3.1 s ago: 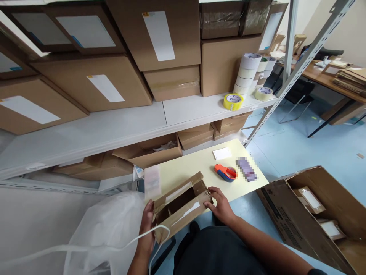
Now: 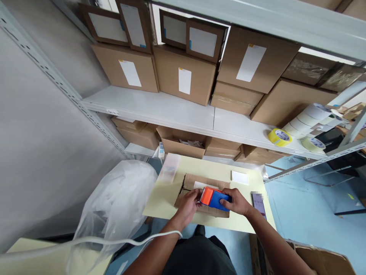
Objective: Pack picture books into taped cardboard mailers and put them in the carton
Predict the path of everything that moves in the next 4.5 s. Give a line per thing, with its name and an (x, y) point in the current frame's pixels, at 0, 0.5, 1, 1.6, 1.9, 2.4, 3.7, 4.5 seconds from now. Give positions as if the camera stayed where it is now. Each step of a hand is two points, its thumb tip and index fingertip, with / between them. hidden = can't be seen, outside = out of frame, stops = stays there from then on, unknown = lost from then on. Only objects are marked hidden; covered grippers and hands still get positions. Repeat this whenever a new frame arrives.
small brown cardboard mailer: (201, 197) (201, 197) (201, 197) (201, 197) (202, 198) (205, 197) (208, 196) (215, 193)
orange and blue tape dispenser: (216, 199) (212, 197) (209, 196) (203, 194) (203, 193) (203, 193) (228, 191) (242, 197)
left hand: (200, 189)/(201, 192) (197, 186)/(199, 193) (192, 186)/(193, 195) (177, 184)/(178, 192) (179, 188)/(180, 187) (189, 204)/(180, 180) (188, 202)/(192, 177) (198, 212)/(209, 184)
right hand: (220, 201)/(224, 202) (217, 199)/(221, 199) (213, 198)/(218, 198) (205, 193)/(211, 195) (205, 193)/(211, 195) (204, 192)/(210, 195) (229, 191)/(232, 193) (244, 195)/(246, 198)

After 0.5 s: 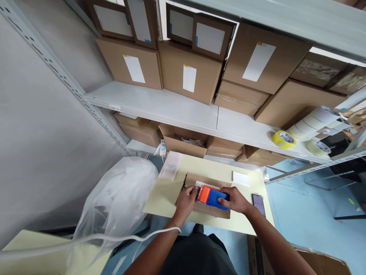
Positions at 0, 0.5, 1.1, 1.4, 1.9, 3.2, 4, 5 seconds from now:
small brown cardboard mailer: (203, 198) (203, 198) (203, 198) (203, 198) (206, 197) (209, 196) (217, 194) (221, 196)
orange and blue tape dispenser: (214, 198) (210, 196) (204, 194) (205, 193) (204, 193) (229, 192) (243, 198) (260, 199)
left hand: (199, 186)/(201, 193) (194, 186)/(195, 194) (179, 183)/(179, 191) (181, 186)/(181, 186) (190, 203)/(182, 179) (189, 201)/(194, 176) (198, 212)/(210, 184) (196, 207)/(209, 184)
right hand: (219, 200)/(222, 200) (215, 198)/(219, 199) (207, 193)/(212, 195) (207, 193)/(213, 196) (206, 192)/(212, 195) (231, 193)/(234, 194) (246, 197)/(247, 200) (264, 197)/(267, 201)

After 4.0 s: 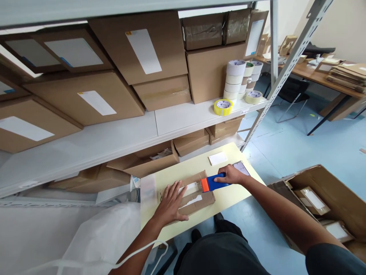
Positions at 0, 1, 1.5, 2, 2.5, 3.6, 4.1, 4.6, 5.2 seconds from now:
small brown cardboard mailer: (189, 196) (193, 195) (195, 192) (197, 191) (199, 189) (192, 193) (184, 199) (177, 187) (179, 196)
orange and blue tape dispenser: (215, 182) (228, 173) (228, 175) (231, 175) (232, 179) (225, 179) stops
left hand: (187, 220)/(187, 187) (184, 216)/(185, 188) (185, 217)/(187, 189) (186, 217)/(188, 190) (186, 217)/(189, 190) (185, 218)/(189, 191) (169, 202)/(161, 193) (162, 212)/(160, 201) (165, 203)/(167, 196)
right hand: (214, 181)/(220, 180) (228, 170)/(234, 171) (228, 173)/(234, 174) (232, 173)/(237, 172) (221, 186)/(220, 183) (202, 197)/(207, 177) (208, 185)/(207, 180) (206, 190)/(204, 185) (202, 185)/(202, 183)

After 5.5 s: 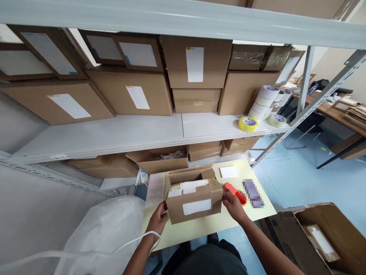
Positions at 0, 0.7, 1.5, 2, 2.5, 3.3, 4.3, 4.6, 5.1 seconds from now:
small brown cardboard mailer: (194, 196) (195, 198) (196, 206) (195, 203) (196, 206) (194, 207) (200, 204) (197, 195) (195, 194)
pink book in white wrapping: (156, 189) (156, 189) (156, 189) (157, 188) (157, 186) (198, 198) (195, 199) (195, 199) hidden
left hand: (171, 213)/(172, 201) (181, 218)/(177, 205) (166, 201)/(169, 200) (159, 190)/(149, 191) (161, 191)/(153, 189) (186, 205)/(187, 197) (183, 200)/(186, 194) (168, 212)/(176, 190) (179, 195)/(178, 189)
right hand: (223, 202)/(218, 199) (215, 209)/(214, 191) (218, 231)/(217, 216) (216, 221)/(214, 216) (215, 222)/(212, 221) (214, 199)/(209, 195) (220, 197)/(214, 192) (231, 203)/(223, 188) (216, 193)/(215, 185)

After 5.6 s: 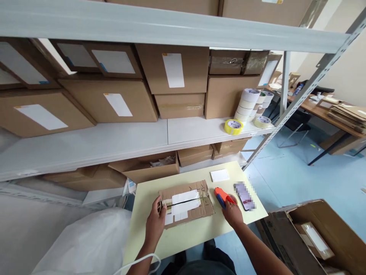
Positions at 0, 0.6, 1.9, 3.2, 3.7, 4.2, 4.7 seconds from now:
small brown cardboard mailer: (186, 204) (186, 215) (158, 225) (158, 225) (173, 222) (172, 221) hidden
orange and blue tape dispenser: (225, 199) (211, 201) (173, 245) (186, 215) (188, 214) (189, 215) (192, 214)
left hand: (163, 205)/(161, 197) (160, 214)/(158, 207) (143, 243)/(151, 249) (150, 221)/(157, 223) (159, 222)/(160, 223) (175, 238)/(171, 203) unknown
right hand: (225, 208)/(222, 201) (219, 211)/(217, 208) (180, 243)/(186, 239) (183, 211)/(193, 212) (185, 210)/(194, 211) (186, 214)/(195, 211) (191, 214)/(199, 210)

